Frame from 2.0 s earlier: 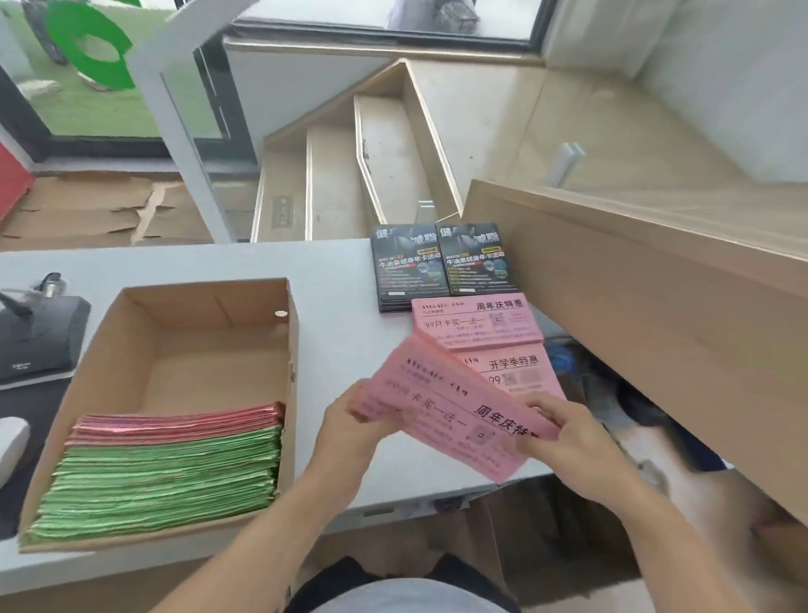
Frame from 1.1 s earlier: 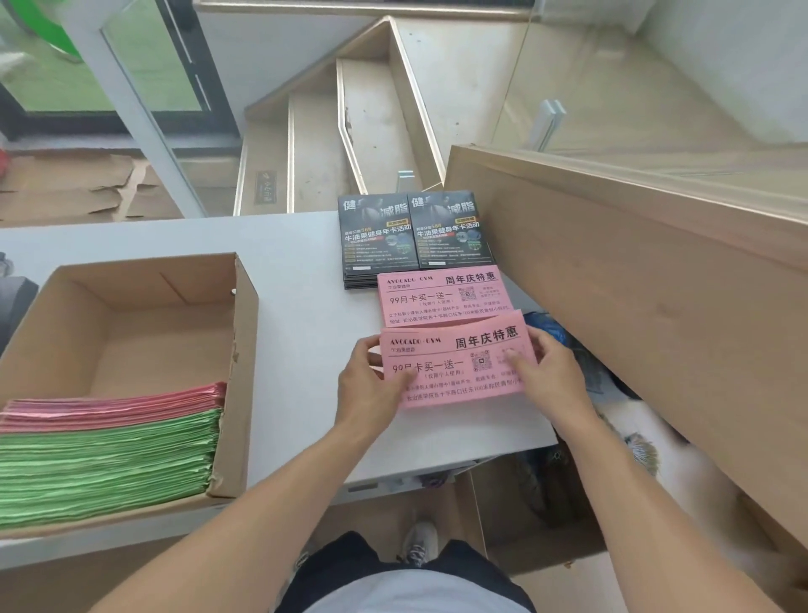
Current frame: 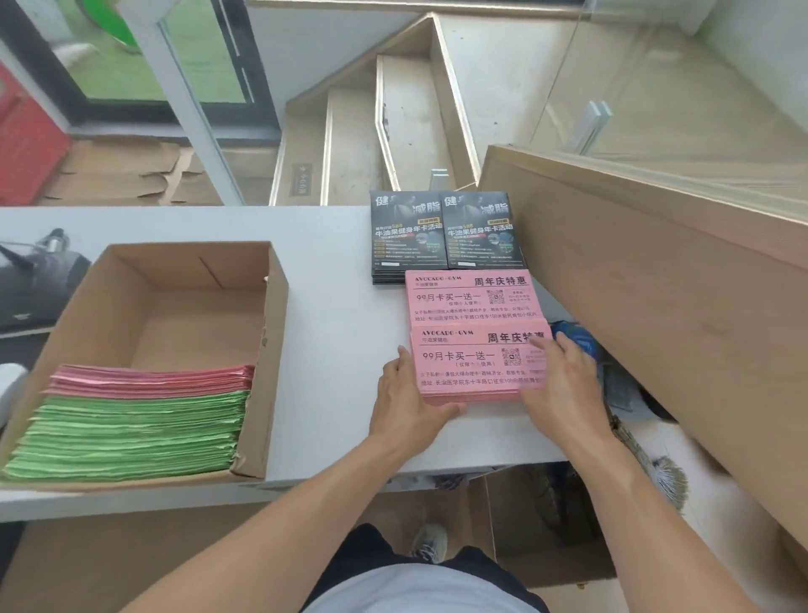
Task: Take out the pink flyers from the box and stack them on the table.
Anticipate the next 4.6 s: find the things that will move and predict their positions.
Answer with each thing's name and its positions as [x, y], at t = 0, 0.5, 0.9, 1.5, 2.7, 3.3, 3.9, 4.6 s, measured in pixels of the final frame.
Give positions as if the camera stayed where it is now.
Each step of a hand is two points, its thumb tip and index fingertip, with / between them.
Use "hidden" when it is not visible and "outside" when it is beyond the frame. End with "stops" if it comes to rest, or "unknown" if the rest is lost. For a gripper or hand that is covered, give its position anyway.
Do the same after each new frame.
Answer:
stack of pink flyers: hidden hidden [135, 389] [129, 389] [173, 288] [425, 404] [488, 444] [488, 440]
left hand: [466, 400]/[399, 342] [139, 360]/[134, 327] [107, 364]/[119, 341] [97, 359]/[121, 346] [246, 388]/[210, 293] [372, 391]/[393, 379] [404, 447]/[406, 425] [453, 474]/[418, 396]
right hand: [530, 385]/[534, 340] [180, 357]/[166, 345] [160, 377]/[161, 380] [142, 382]/[152, 381] [212, 311]/[197, 308] [482, 402]/[474, 384] [535, 424]/[558, 401] [530, 456]/[537, 417]

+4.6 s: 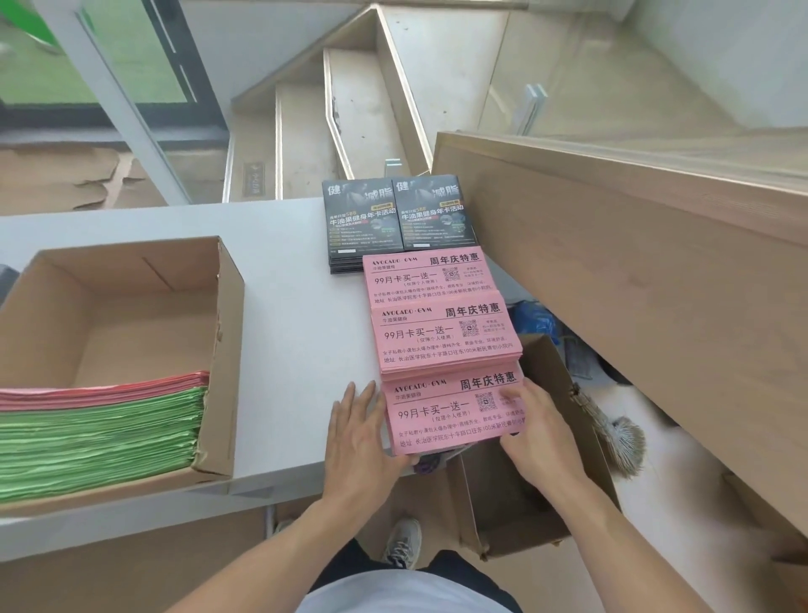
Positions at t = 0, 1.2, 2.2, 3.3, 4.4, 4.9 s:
stack of pink flyers: [456, 409] [450, 391] [450, 391] [450, 391] [450, 391] hidden
stack of pink flyers: hidden hidden [58, 403] [182, 276] [385, 399] [456, 404]
pink 365 flyer: hidden hidden hidden hidden [385, 399] [456, 404]
left hand: [426, 446]/[387, 377] [316, 413]/[306, 372] [52, 422]/[4, 377] [192, 360]/[182, 290] [338, 411]/[328, 387] [418, 450]/[367, 383]
right hand: [498, 422]/[501, 384] [401, 382]/[389, 362] [94, 385]/[101, 389] [207, 266]/[213, 266] [443, 399]/[443, 376] [507, 406]/[531, 371]

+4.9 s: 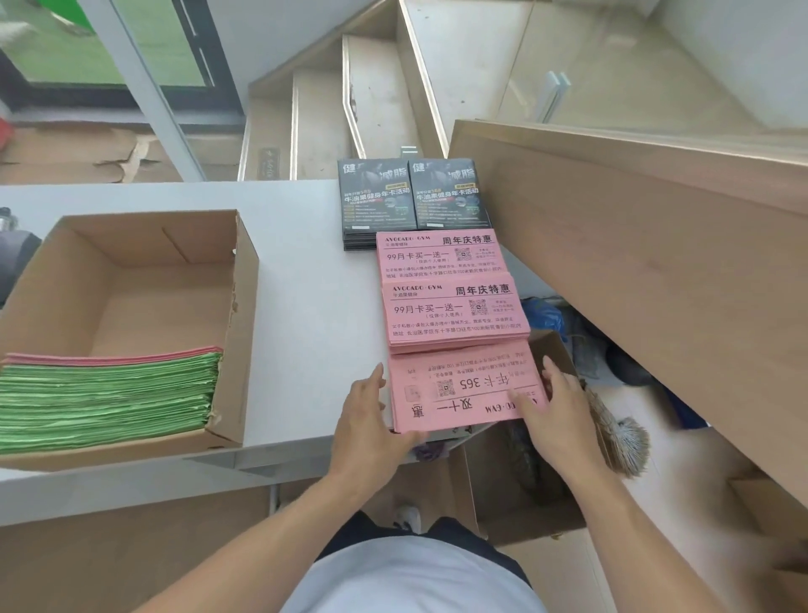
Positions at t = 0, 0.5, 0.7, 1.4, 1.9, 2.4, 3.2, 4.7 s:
stack of pink flyers: [465, 386] [467, 385] [467, 384] [436, 392] [450, 390] [462, 389] [439, 373] [439, 373]
pink 365 flyer: [465, 386] [467, 384] [468, 381] [462, 365] [450, 387] [462, 386] [439, 373] [439, 373]
stack of pink flyers: [114, 358] [114, 358] [114, 358] [114, 358] [114, 358] [114, 358] [143, 360] [138, 331]
left hand: [425, 429]/[377, 361] [418, 419]/[395, 372] [419, 420]/[391, 368] [421, 436]/[388, 366] [418, 426]/[388, 373] [428, 415]/[394, 359] [60, 362]/[55, 339] [65, 341]/[68, 321]
right hand: [515, 391]/[541, 358] [516, 398]/[535, 381] [530, 389]/[540, 390] [465, 304]/[454, 325] [490, 377]/[499, 350] [513, 390]/[523, 362] [132, 344]/[137, 339] [109, 347]/[123, 346]

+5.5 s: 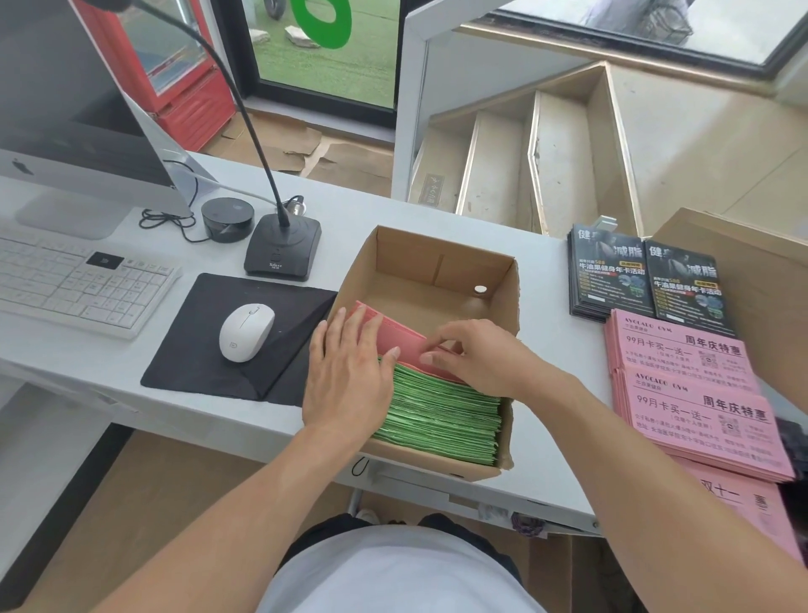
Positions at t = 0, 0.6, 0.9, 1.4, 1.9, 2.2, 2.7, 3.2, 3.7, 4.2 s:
stack of pink flyers: [404, 343] [409, 340] [407, 342] [436, 309] [676, 370] [728, 442] [744, 527] [722, 515] [720, 509] [728, 494]
left hand: [392, 342]/[373, 308] [393, 341]/[373, 308] [391, 342]/[372, 308] [470, 379]/[428, 303] [642, 372]/[674, 358] [651, 429]/[674, 411] [664, 499]/[700, 485] [672, 560]/[620, 457] [669, 535]/[638, 459] [479, 381]/[486, 356]
right hand: [425, 356]/[424, 358] [433, 368]/[422, 346] [420, 365]/[419, 350] [476, 324]/[471, 295] [740, 353]/[753, 327] [767, 465]/[752, 433] [791, 542]/[786, 513] [785, 538]/outside [761, 573]/[777, 523] [557, 410]/[547, 394]

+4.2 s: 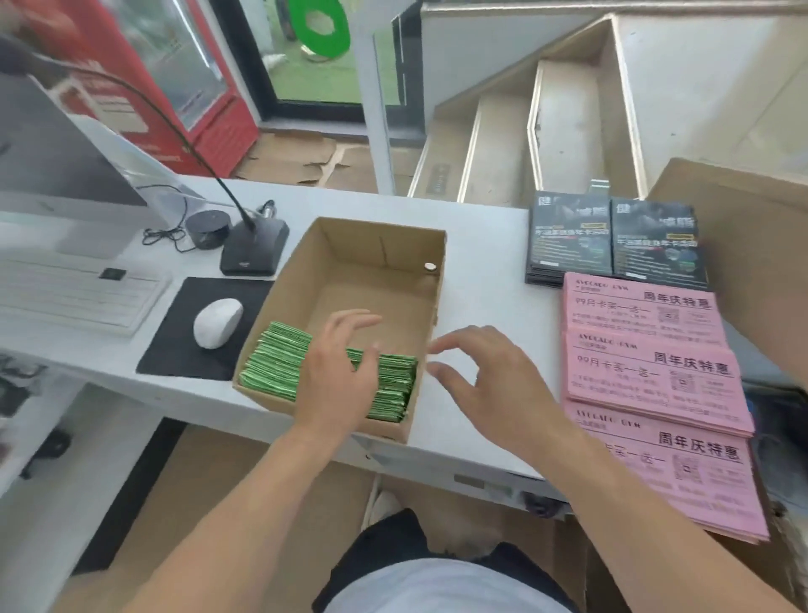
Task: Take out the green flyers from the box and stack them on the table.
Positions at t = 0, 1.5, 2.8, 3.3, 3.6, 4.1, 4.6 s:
stack of green flyers: hidden [308, 328] [476, 339] [495, 322] [490, 296] [493, 301] [467, 285]
left hand: [374, 344]/[380, 322] [267, 309]/[284, 282] [458, 348]/[457, 329] [442, 324]/[439, 305] [441, 291]/[431, 260] [446, 317]/[441, 264] [413, 266]/[413, 224]
right hand: [433, 363]/[428, 350] [315, 326]/[313, 322] [513, 343]/[500, 329] [546, 316]/[551, 303] [539, 287]/[536, 271] [549, 331]/[518, 312] [462, 277]/[454, 267]

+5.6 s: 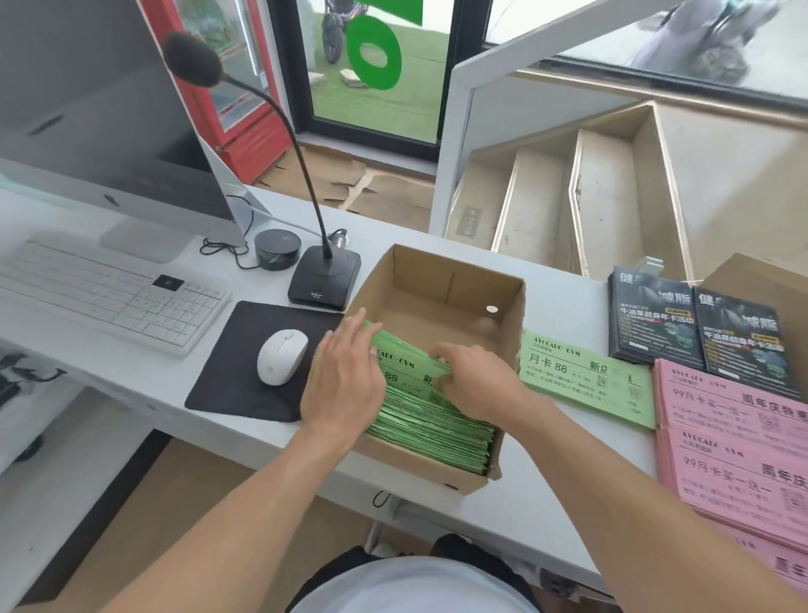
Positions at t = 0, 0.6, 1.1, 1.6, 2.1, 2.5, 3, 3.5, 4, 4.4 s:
stack of green flyers: [410, 364] [534, 375] [594, 432] [574, 424] [558, 371] [569, 372] [591, 375] [591, 375] [591, 375] hidden
stack of green flyers: hidden hidden hidden hidden hidden hidden hidden [408, 402] [421, 386] [473, 342]
left hand: [368, 346]/[376, 319] [516, 387]/[521, 331] [570, 446]/[574, 435] [553, 418]/[538, 393] [547, 355]/[526, 335] [559, 362]/[531, 329] [472, 322]/[483, 292] [378, 344]/[390, 329] [381, 343]/[393, 326] [419, 345]/[415, 307]
right hand: [444, 375]/[429, 349] [599, 376]/[584, 350] [660, 449]/[666, 440] [652, 430]/[662, 406] [632, 387]/[631, 358] [624, 411]/[618, 386] [530, 344]/[524, 334] [412, 398]/[411, 395] [457, 400]/[427, 373] [533, 357]/[516, 326]

